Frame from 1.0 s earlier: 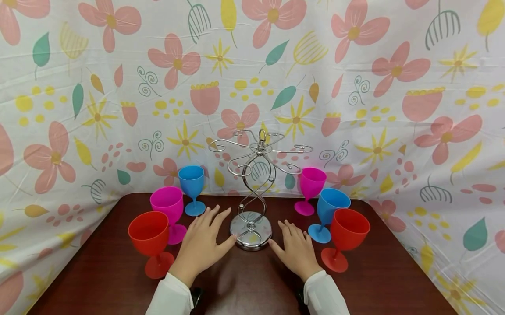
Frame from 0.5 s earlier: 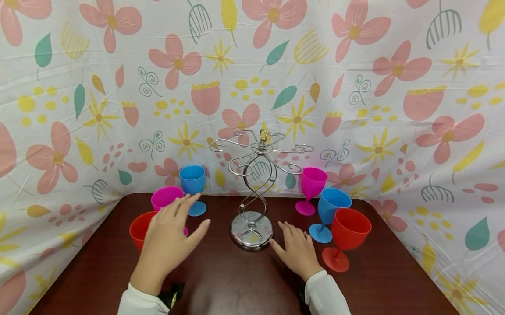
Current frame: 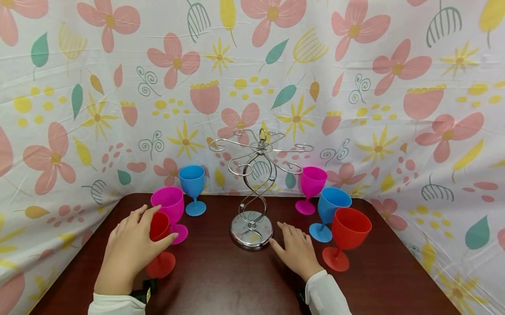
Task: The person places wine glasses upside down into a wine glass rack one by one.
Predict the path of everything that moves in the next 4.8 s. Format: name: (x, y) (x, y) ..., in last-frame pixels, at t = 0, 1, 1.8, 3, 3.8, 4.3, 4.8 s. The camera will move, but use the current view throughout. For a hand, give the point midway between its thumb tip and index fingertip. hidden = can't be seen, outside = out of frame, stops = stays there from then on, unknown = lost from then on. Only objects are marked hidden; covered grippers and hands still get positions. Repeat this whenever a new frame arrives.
red plastic wine glass: (159, 231) (160, 242) (184, 239) (232, 235) (236, 237) (250, 235) (268, 239)
left hand: (177, 221) (175, 235) (184, 222) (222, 222) (230, 228) (240, 231) (246, 205)
right hand: (281, 232) (282, 232) (276, 233) (253, 240) (259, 235) (270, 230) (284, 218)

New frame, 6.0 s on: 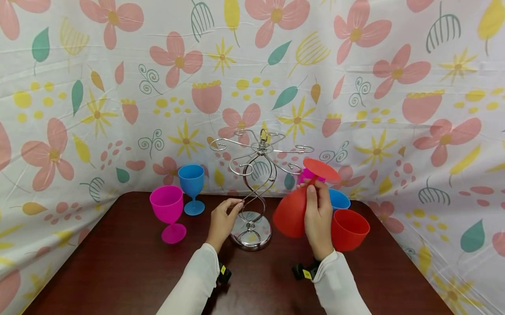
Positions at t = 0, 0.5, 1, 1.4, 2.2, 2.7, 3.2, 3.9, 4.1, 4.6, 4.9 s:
red plastic wine glass: (297, 205) (286, 198) (282, 202) stops
left hand: (250, 203) (250, 203) (250, 204) (251, 203) (250, 203) (250, 204) (250, 204) (250, 203) (247, 202) (211, 195) (193, 198)
right hand: (315, 183) (297, 173) (290, 179) (294, 184) (297, 187) (303, 192) (302, 205) (286, 221) (285, 222) (281, 225) (280, 225)

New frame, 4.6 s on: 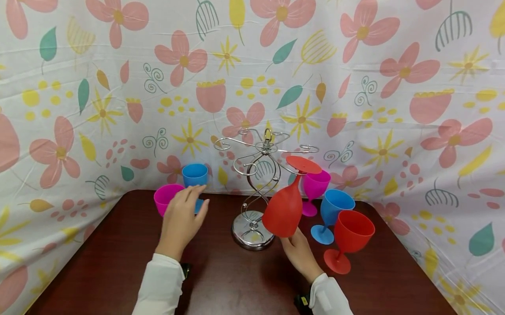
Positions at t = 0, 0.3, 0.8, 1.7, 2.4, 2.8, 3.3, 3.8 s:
pink plastic wine glass: (164, 202) (164, 202) (176, 200) (191, 213) (216, 223) (223, 227) (227, 227) (232, 233)
left hand: (215, 195) (197, 198) (189, 203) (175, 197) (205, 211) (215, 215) (221, 217) (228, 224)
right hand: (285, 225) (283, 225) (281, 228) (266, 242) (239, 238) (242, 232) (251, 242) (253, 237)

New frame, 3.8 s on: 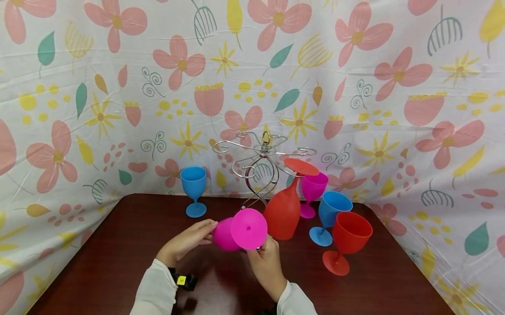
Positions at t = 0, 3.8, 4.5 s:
pink plastic wine glass: (233, 234) (243, 202) (239, 199)
left hand: (227, 227) (245, 210) (215, 167)
right hand: (252, 239) (264, 206) (270, 272)

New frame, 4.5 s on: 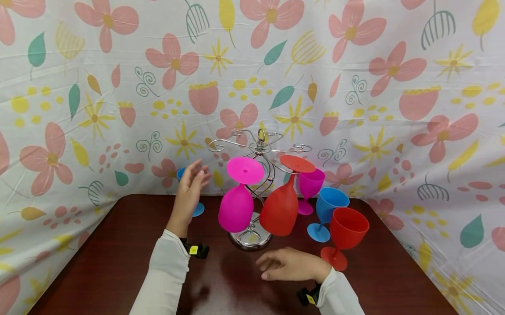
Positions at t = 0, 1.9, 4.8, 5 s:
left hand: (210, 166) (220, 138) (250, 229) (247, 231)
right hand: (268, 269) (265, 235) (265, 227) (266, 230)

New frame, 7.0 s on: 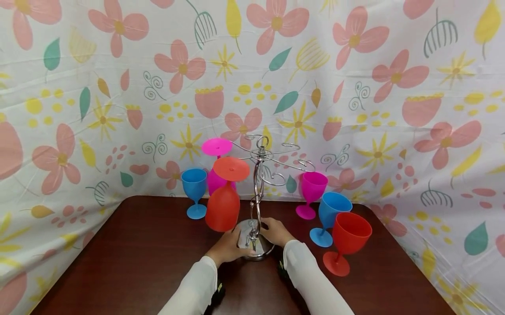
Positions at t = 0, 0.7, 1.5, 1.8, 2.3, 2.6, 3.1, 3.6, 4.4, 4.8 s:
blue plastic wine glass: (195, 191) (195, 191) (195, 191) (195, 191) (195, 191) (195, 191) (198, 189) (197, 189) (183, 194) (177, 207)
left hand: (255, 237) (246, 233) (245, 234) (245, 235) (230, 224) (205, 189) (209, 181) (207, 184) (187, 187) (177, 200)
right hand: (264, 224) (275, 229) (276, 232) (276, 232) (276, 234) (275, 235) (277, 235) stops

